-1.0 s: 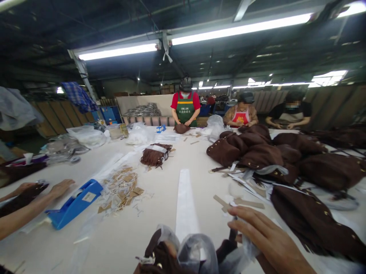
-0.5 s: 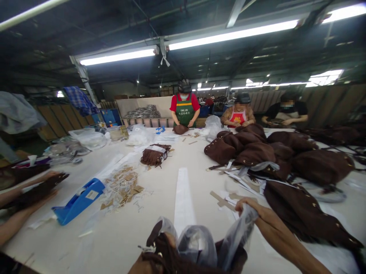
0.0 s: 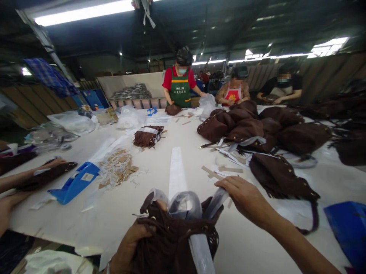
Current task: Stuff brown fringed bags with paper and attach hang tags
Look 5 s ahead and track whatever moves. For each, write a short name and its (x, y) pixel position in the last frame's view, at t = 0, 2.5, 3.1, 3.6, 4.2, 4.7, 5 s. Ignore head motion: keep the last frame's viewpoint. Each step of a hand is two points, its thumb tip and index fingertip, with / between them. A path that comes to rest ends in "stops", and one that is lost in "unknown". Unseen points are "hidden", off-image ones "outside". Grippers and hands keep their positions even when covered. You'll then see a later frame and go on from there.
brown fringed bag: (176, 242) (197, 168) (198, 160) (167, 178) (167, 176) stops
left hand: (158, 227)/(163, 205) (184, 158)/(182, 165) (185, 150)/(187, 154) (157, 180)/(160, 184) (156, 186)/(157, 177) (153, 188)/(153, 173) (164, 191)/(170, 183)
right hand: (229, 190)/(215, 186) (259, 176)/(258, 175) (212, 162)/(212, 159) (187, 172)/(191, 169) (186, 176)/(177, 171) (189, 183)/(180, 177) (180, 185)/(171, 177)

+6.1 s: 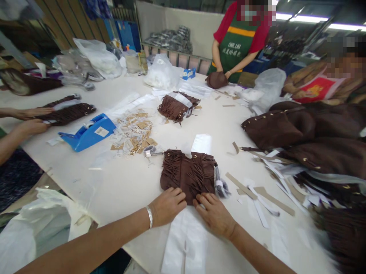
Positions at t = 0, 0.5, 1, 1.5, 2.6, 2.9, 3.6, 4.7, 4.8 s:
brown fringed bag: (188, 175) (190, 176) (193, 177) (187, 176) (189, 180) (192, 190) (195, 177) stops
left hand: (183, 208)/(183, 207) (185, 202)/(185, 202) (184, 195)/(186, 184) (181, 194)/(186, 182) (181, 195)/(186, 180) (187, 208)/(189, 190) unknown
right hand: (199, 212)/(193, 205) (189, 180)/(189, 168) (156, 173)/(151, 157) (186, 185)/(189, 170) (197, 160)/(199, 157) (204, 169)/(203, 165) (199, 180)/(185, 173) (228, 114)/(229, 114) (198, 122)/(199, 125)

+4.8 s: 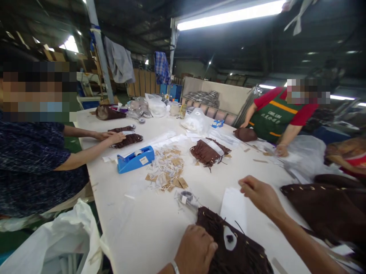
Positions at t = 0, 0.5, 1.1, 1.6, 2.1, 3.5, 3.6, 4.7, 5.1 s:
brown fringed bag: (232, 247) (229, 262) (229, 254) (227, 258) (221, 253) (221, 253) (221, 253) (221, 253) (222, 251)
hang tag with white string: hidden hidden hidden hidden hidden (190, 209) (189, 208) (228, 195) (221, 196)
left hand: (214, 246)/(214, 244) (202, 240)/(208, 226) (203, 210)/(211, 202) (184, 192)/(186, 185) (186, 186)/(186, 187) (184, 195)/(183, 196) (182, 195)/(181, 195) (230, 189)/(225, 192) (210, 196)/(204, 196)
right hand: (244, 181)/(243, 183) (189, 198)/(189, 190) (229, 205)/(225, 197) (221, 197)/(219, 191) (205, 190)/(202, 188) (219, 184)/(215, 187) (220, 183)/(216, 186) (230, 189)/(227, 190) (221, 204)/(220, 206)

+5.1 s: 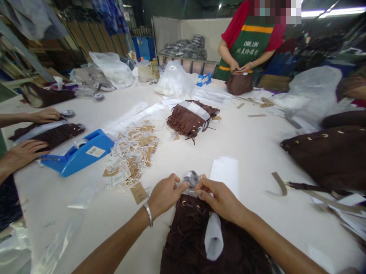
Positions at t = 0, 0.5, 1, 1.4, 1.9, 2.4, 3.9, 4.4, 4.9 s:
brown fringed bag: (209, 240) (207, 232) (202, 225) (200, 230) (200, 230) (202, 226) (203, 212) (196, 209) (195, 210)
hang tag with white string: (202, 179) (198, 180) hidden hidden hidden hidden hidden (200, 170) (199, 171)
left hand: (186, 183)/(180, 182) (178, 181)/(177, 185) (172, 179)/(175, 173) (183, 188)/(182, 200) (184, 196)/(181, 200) (176, 182)/(170, 182) (173, 179)/(174, 181) stops
right hand: (200, 192)/(199, 194) (192, 191)/(190, 195) (192, 187)/(193, 191) (190, 190)/(189, 192) (189, 192)/(185, 194) (190, 185)/(188, 188) (234, 188)/(234, 190) (187, 185)/(185, 186) (186, 185)/(183, 187)

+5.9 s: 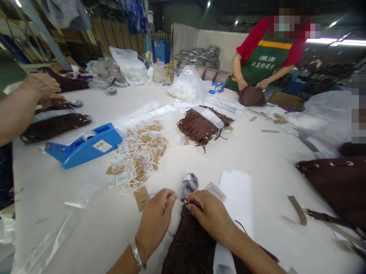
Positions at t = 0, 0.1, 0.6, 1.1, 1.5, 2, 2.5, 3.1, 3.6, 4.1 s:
brown fringed bag: (210, 250) (211, 252) (210, 256) (214, 271) (216, 271) (216, 271) (216, 271) (216, 271) outside outside
hang tag with white string: (214, 192) (215, 192) (215, 193) (214, 198) (210, 199) (206, 199) (201, 199) hidden hidden hidden
left hand: (177, 196)/(179, 199) (182, 207)/(182, 207) (177, 206)/(182, 207) (175, 210)/(173, 215) (175, 193)/(175, 199) (189, 198)/(187, 202) (186, 212)/(195, 213) (197, 211)/(196, 186) (187, 201)/(187, 177) (187, 204)/(187, 181)
right hand: (191, 205)/(187, 204) (191, 205)/(188, 205) (189, 205)/(184, 205) (188, 203)/(180, 199) (188, 200)/(185, 202) (194, 194)/(192, 198) (204, 196)/(198, 193) (207, 202)/(203, 202) (191, 201)/(190, 197) (198, 193)/(192, 190)

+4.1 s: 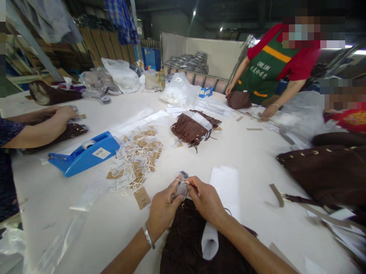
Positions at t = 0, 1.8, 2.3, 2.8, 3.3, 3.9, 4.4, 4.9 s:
brown fringed bag: (206, 244) hidden hidden (220, 239) (219, 226) (227, 240) (230, 251) (237, 252)

